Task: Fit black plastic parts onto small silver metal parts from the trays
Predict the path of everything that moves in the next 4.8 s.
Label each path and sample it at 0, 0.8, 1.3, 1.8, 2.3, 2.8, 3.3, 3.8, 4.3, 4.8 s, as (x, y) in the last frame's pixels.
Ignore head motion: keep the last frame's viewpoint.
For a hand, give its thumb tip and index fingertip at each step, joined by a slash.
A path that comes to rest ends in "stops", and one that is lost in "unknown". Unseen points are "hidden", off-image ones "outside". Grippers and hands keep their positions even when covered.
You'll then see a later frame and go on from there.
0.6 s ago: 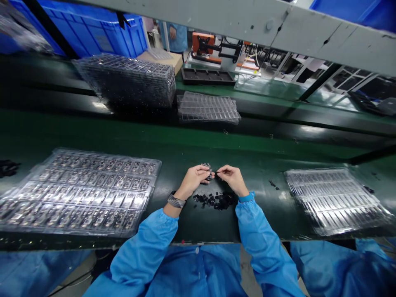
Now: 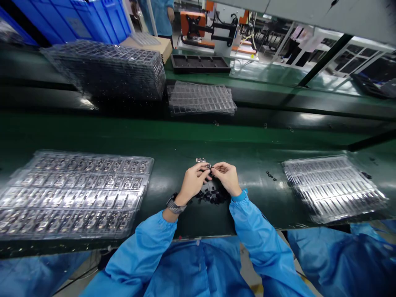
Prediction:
small silver metal part: (208, 169) (209, 169) (209, 169) (210, 170) (157, 181) (119, 227) (114, 224) (117, 223) (120, 222) (122, 221)
small silver metal part: (200, 160) (200, 160) (200, 160) (200, 160) (200, 160) (200, 160) (200, 160) (200, 160) (200, 156) (192, 154)
left hand: (211, 171)/(209, 167) (212, 173)/(210, 169) (213, 173)/(212, 168) (213, 174)/(213, 167) (157, 190)/(156, 179) (122, 223)/(118, 224) (121, 223)/(113, 224) (196, 165)/(196, 160) (203, 161)/(202, 155) (196, 155)/(192, 153)
right hand: (211, 169)/(213, 169) (212, 168)/(214, 168) (212, 169)/(213, 167) (214, 168)/(213, 171) (214, 172)/(212, 174) (212, 174)/(211, 175) (211, 175)/(211, 176) (208, 188)/(207, 188) (208, 189)/(207, 190) (209, 183)/(205, 183)

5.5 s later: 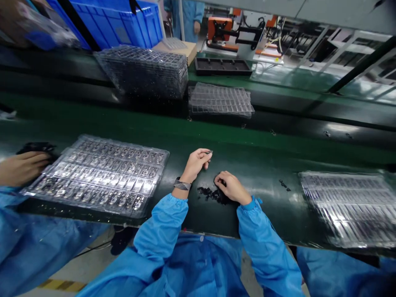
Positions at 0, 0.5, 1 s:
small silver metal part: (210, 153) (212, 155) (216, 159)
small black plastic part: hidden (215, 183) (225, 175)
left hand: (214, 154)/(210, 153) (216, 157)/(212, 155) (220, 161)/(217, 159)
right hand: (218, 182)/(216, 184) (217, 185)/(214, 187) (224, 172)/(226, 173)

